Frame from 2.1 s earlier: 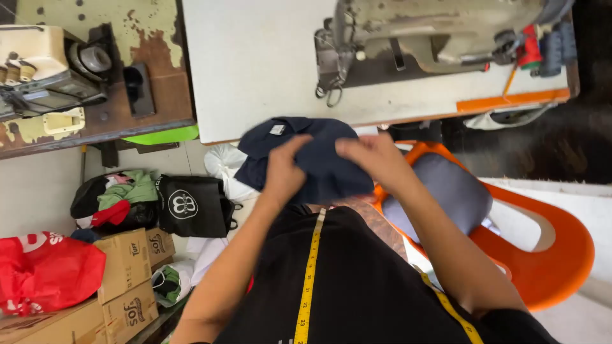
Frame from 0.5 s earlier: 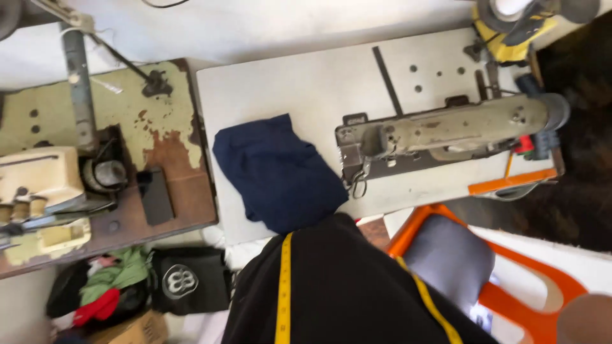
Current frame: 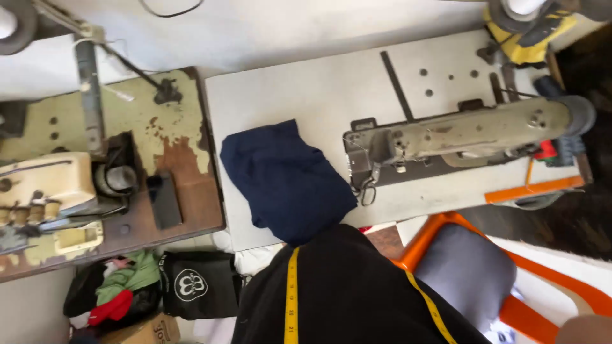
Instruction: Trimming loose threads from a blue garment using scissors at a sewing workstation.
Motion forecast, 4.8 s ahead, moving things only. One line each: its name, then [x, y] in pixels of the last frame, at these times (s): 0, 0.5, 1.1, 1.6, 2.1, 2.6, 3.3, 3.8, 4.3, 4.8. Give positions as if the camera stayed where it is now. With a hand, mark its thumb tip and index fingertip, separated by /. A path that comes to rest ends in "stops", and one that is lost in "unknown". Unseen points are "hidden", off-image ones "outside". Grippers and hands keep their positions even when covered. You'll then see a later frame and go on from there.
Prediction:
navy blue shirt: [287, 182] [287, 182] [284, 182] [287, 163] [252, 153] [262, 147] [272, 144] [204, 111] [266, 181] [276, 173]
metal scissors: [369, 185] [369, 185] [369, 185] [369, 185] [369, 185] [368, 183] [392, 196] stops
left hand: [279, 152]/[272, 147] [274, 183]/[258, 186] [256, 187]/[254, 197] [233, 99]/[233, 96] [273, 217]/[266, 193] [298, 174]/[292, 163] [238, 45]/[240, 44] unknown

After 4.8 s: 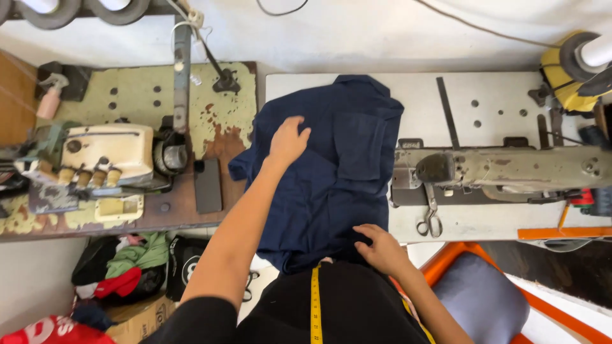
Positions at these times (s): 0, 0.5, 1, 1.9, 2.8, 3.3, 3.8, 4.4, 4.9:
navy blue shirt: [325, 172] [332, 158] [318, 171] [338, 184] [312, 161] [309, 178] [328, 203] [309, 173] [316, 151]
left hand: [308, 129]/[302, 121] [349, 82]/[346, 78] [387, 185]/[384, 153] [381, 185]/[395, 156] [321, 163]/[316, 141] [360, 254]/[349, 251] [402, 252]/[393, 241] [322, 194]/[327, 199] [350, 183]/[354, 186]
right hand: [358, 244]/[353, 228] [362, 156]/[357, 149] [372, 126]/[355, 129] [346, 126]/[349, 123] [390, 216]/[402, 201] [370, 261]/[367, 226] [394, 248]/[386, 235] [380, 197]/[371, 193] [382, 197]/[380, 199]

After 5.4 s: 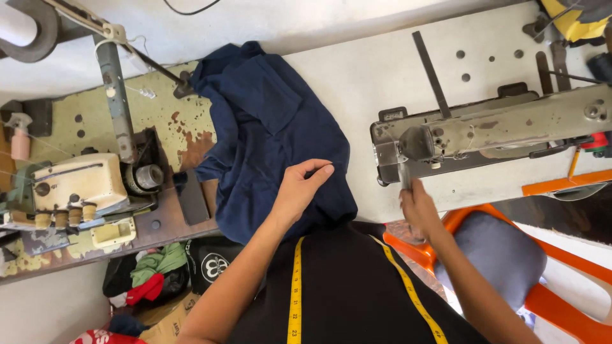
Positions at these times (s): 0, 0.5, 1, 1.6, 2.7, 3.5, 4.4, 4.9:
navy blue shirt: [275, 141] [272, 148] [271, 153] [277, 153] [273, 166] [268, 158] stops
metal scissors: [407, 189] [369, 208] [367, 217] [396, 211] [411, 218] [381, 212] [392, 221] [396, 225]
left hand: [331, 165]/[334, 163] [337, 176]/[343, 176] [339, 183]/[344, 182] [345, 185]/[348, 182] [352, 194]/[356, 190] [352, 188]/[348, 179] [353, 191]/[359, 191] [365, 208]/[369, 200]
right hand: [404, 189]/[404, 187] [353, 198]/[356, 210] [351, 201]/[353, 215] [360, 195]/[368, 196] [372, 198]/[381, 194] [357, 184]/[357, 187] [375, 194]/[367, 192] [379, 194]/[370, 198]

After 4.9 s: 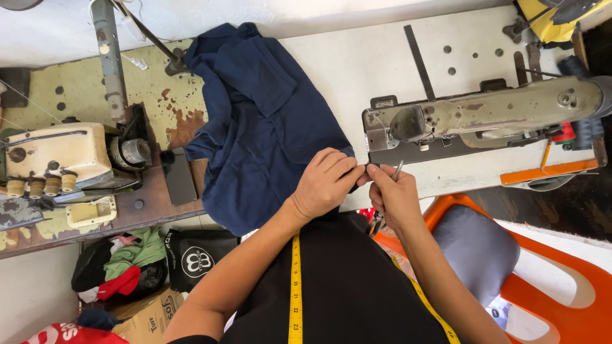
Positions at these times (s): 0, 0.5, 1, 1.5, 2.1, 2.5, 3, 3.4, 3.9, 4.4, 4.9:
left hand: [361, 172]/[364, 167] [364, 168]/[363, 164] [360, 162]/[353, 163] [345, 153]/[347, 154] [337, 150]/[338, 152] [352, 156]/[353, 155] [343, 153]/[344, 156] [356, 159]/[355, 159] [346, 159]/[347, 162] [355, 156]/[357, 155] [352, 157]/[350, 161]

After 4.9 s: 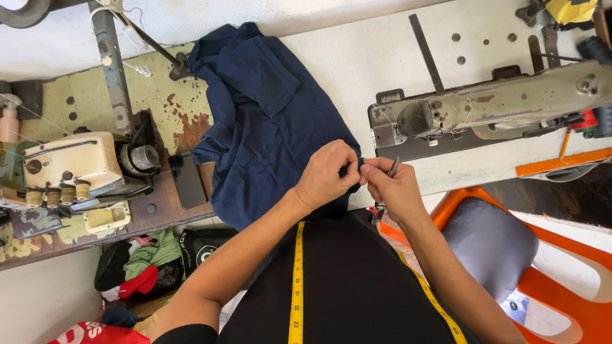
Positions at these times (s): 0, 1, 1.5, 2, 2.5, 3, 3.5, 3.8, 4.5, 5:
metal scissors: [385, 191] [387, 192] [386, 178] [384, 191] [383, 189] [384, 191] [383, 191] [384, 189] [380, 186] [378, 186]
left hand: [355, 159]/[353, 163] [347, 155]/[349, 155] [355, 157]/[360, 157] [358, 159]/[355, 153] [353, 159]/[352, 163] [362, 173]/[361, 170] [362, 165]/[361, 164] [360, 162]/[359, 161] [358, 153]/[359, 153] [355, 148]/[352, 148]
right hand: [366, 168]/[361, 166] [366, 167]/[360, 164] [362, 170]/[364, 150] [370, 160]/[364, 167] [363, 170]/[359, 171] [369, 167]/[364, 171] [368, 164]/[364, 168] [367, 166]/[362, 168] [365, 160]/[361, 162] [365, 156]/[362, 157]

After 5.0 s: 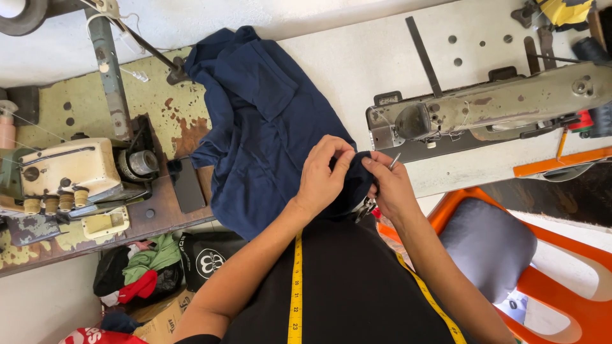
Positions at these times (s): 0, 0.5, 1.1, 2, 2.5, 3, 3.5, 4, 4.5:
navy blue shirt: [273, 130] [271, 128] [272, 130] [272, 129] [269, 132] [271, 133] [272, 134] [270, 137] [283, 141]
metal scissors: [378, 188] [376, 186] [377, 187] [378, 185] [377, 187] [379, 187] [385, 186] [398, 188] [404, 212]
left hand: [354, 151]/[351, 152] [347, 148]/[345, 153] [333, 136]/[333, 146] [357, 157]/[355, 161] [358, 158]/[354, 161] [359, 160]/[358, 157] [350, 159]/[348, 162] [363, 174]/[364, 169] [397, 167]/[389, 166]
right hand: [364, 159]/[361, 160] [363, 158]/[360, 158] [365, 158]/[360, 159] [369, 151]/[362, 159] [364, 154]/[358, 160] [370, 157]/[363, 161] [365, 169]/[359, 167] [380, 167]/[372, 163] [408, 166]/[383, 183]

